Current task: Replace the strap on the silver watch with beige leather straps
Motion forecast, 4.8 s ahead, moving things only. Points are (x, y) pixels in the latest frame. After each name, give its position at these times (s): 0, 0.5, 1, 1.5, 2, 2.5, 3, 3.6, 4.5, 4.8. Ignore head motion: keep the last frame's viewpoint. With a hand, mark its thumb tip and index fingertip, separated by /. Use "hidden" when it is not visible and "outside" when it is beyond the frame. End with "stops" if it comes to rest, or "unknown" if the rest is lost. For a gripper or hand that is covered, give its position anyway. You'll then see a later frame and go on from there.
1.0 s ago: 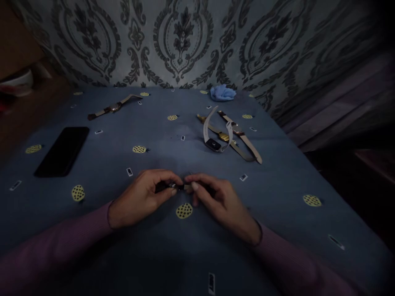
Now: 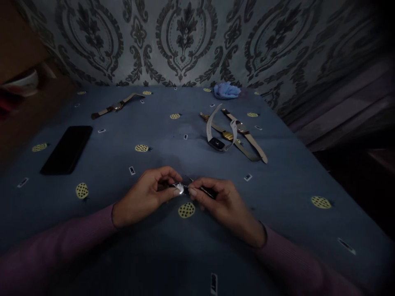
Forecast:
silver wristwatch: (179, 189) (178, 191) (177, 192) (177, 192) (174, 191) (171, 191) (168, 190) (166, 186) (166, 186) (162, 184)
beige leather strap: (188, 192) (187, 194) (186, 196) (187, 195) (185, 195) (182, 193) (181, 191) (179, 189) (178, 189) (174, 188)
thin metal spring bar tool: (200, 188) (200, 190) (200, 192) (201, 193) (199, 191) (200, 191) (200, 196) (198, 193) (196, 194) (192, 193)
left hand: (182, 190)/(183, 184) (183, 193)/(179, 192) (188, 203)/(180, 206) (190, 203)/(182, 208) (186, 199)/(183, 212) (184, 201)/(177, 213) (185, 201)/(175, 213) (181, 195)/(169, 207) (182, 196)/(172, 207) (178, 191)/(170, 204)
right hand: (187, 190)/(187, 197) (186, 192)/(186, 199) (185, 193)/(186, 200) (188, 195)/(185, 202) (188, 197)/(180, 203) (184, 198)/(181, 201) (181, 198)/(175, 191) (182, 196)/(176, 188) (176, 195)/(176, 193) (174, 194)/(171, 191)

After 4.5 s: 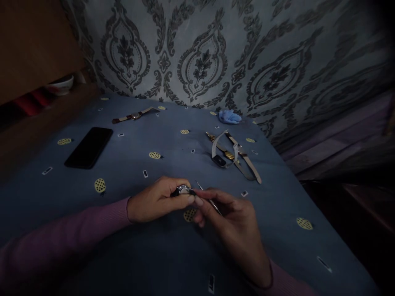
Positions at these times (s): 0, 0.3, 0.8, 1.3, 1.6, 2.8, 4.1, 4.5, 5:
beige leather strap: (193, 192) (190, 191) (201, 201) (201, 203) (198, 201) (196, 199) stops
thin metal spring bar tool: (208, 198) (205, 197) (219, 173) (204, 186) (197, 190) (195, 190) stops
left hand: (197, 198)/(187, 207) (193, 194)/(186, 204) (191, 192)/(182, 201) (191, 193)/(181, 202) (192, 195)/(180, 203) (191, 193)/(180, 202) (193, 195)/(184, 204) stops
right hand: (192, 197)/(190, 196) (190, 196)/(187, 194) (216, 185)/(207, 176) (208, 192)/(202, 202) (202, 194)/(200, 209) (196, 190)/(193, 210) (199, 197)/(195, 214) (199, 199)/(192, 211) (199, 197)/(193, 210)

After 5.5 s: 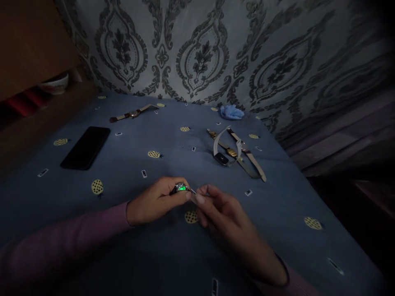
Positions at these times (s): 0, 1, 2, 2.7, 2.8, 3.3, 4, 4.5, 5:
beige leather strap: (194, 198) (200, 191) stops
thin metal spring bar tool: (194, 192) (201, 188) (203, 189) stops
left hand: (194, 193)/(189, 203) (190, 184)/(185, 198) (192, 187)/(177, 199) (192, 189)/(178, 200) (192, 189)/(177, 200) (191, 189)/(176, 201) (190, 192)/(177, 202) (184, 193)/(174, 200) (186, 192)/(176, 202)
right hand: (194, 192)/(195, 202) (198, 187)/(202, 198) (199, 190)/(203, 199) (198, 192)/(203, 202) (197, 192)/(202, 202) (196, 194)/(201, 202) (197, 192)/(203, 201) stops

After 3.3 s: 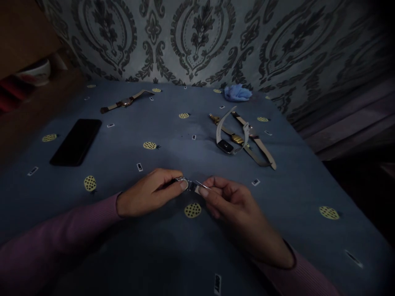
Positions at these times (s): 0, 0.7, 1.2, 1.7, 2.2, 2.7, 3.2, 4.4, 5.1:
silver wristwatch: (184, 183) (183, 183) (180, 182) (181, 183) (183, 186) (181, 188) (182, 190) (181, 191) (183, 179)
beige leather strap: (197, 188) (198, 188) (201, 188) (201, 188) (198, 191) (196, 198) (195, 199) (194, 198) (202, 195)
left hand: (189, 183)/(173, 196) (188, 185)/(174, 197) (182, 187)/(171, 195) (185, 185)/(174, 196) (185, 189)/(178, 199) (186, 185)/(171, 199) (185, 187)/(171, 201) (184, 187)/(170, 200) (184, 172)/(169, 181)
right hand: (194, 188)/(201, 196) (195, 186)/(203, 196) (198, 184)/(206, 194) (198, 185)/(206, 195) (199, 185)/(203, 197) (196, 192)/(201, 205) (193, 193)/(200, 206) (191, 193)/(199, 205) (199, 187)/(206, 198)

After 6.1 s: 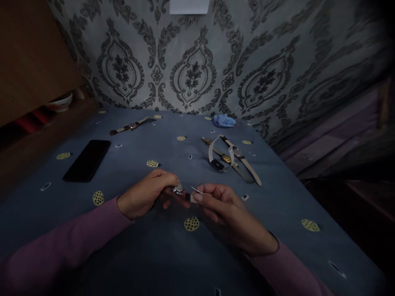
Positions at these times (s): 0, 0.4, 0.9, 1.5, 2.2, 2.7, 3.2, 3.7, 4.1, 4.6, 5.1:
silver wristwatch: (178, 190) (179, 190) (178, 189) (177, 190) (178, 190) (177, 191) (179, 191) (177, 195) (176, 199) stops
left hand: (181, 184)/(171, 194) (181, 184)/(170, 193) (180, 184)/(170, 192) (180, 183)/(168, 192) (180, 184)/(168, 192) (180, 184)/(175, 195) (178, 186)/(169, 193) (181, 210)/(178, 209) (178, 211)/(173, 211) stops
right hand: (190, 192)/(194, 204) (188, 194)/(193, 204) (188, 191)/(192, 202) (188, 191)/(193, 203) (188, 190)/(193, 201) (187, 189)/(193, 201) (187, 192)/(194, 202) (186, 194)/(201, 210) (188, 196)/(207, 216) (187, 199)/(201, 213) (188, 197)/(201, 213)

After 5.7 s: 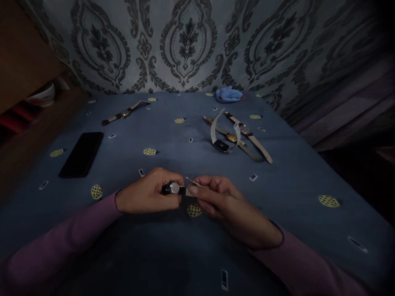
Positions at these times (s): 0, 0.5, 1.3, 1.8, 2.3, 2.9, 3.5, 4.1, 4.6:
silver wristwatch: (175, 188) (174, 187) (174, 187) (174, 185) (174, 181) (172, 183) (170, 179) stops
thin metal spring bar tool: (193, 182) (193, 181) (194, 180) (194, 180) (193, 181) (192, 181) (197, 171) (199, 182) (194, 178)
left hand: (178, 200)/(175, 201) (179, 199)/(175, 200) (179, 199)/(175, 200) (181, 194)/(176, 201) (182, 184)/(176, 202) (180, 191)/(173, 200) (179, 186)/(172, 197) (181, 184)/(174, 197) (179, 188)/(172, 196)
right hand: (185, 186)/(197, 199) (185, 185)/(199, 199) (185, 184)/(202, 201) (184, 185)/(199, 200) (184, 185)/(192, 199) (182, 185)/(190, 198) (194, 170)/(193, 183) (187, 182)/(198, 204) (191, 175)/(194, 194)

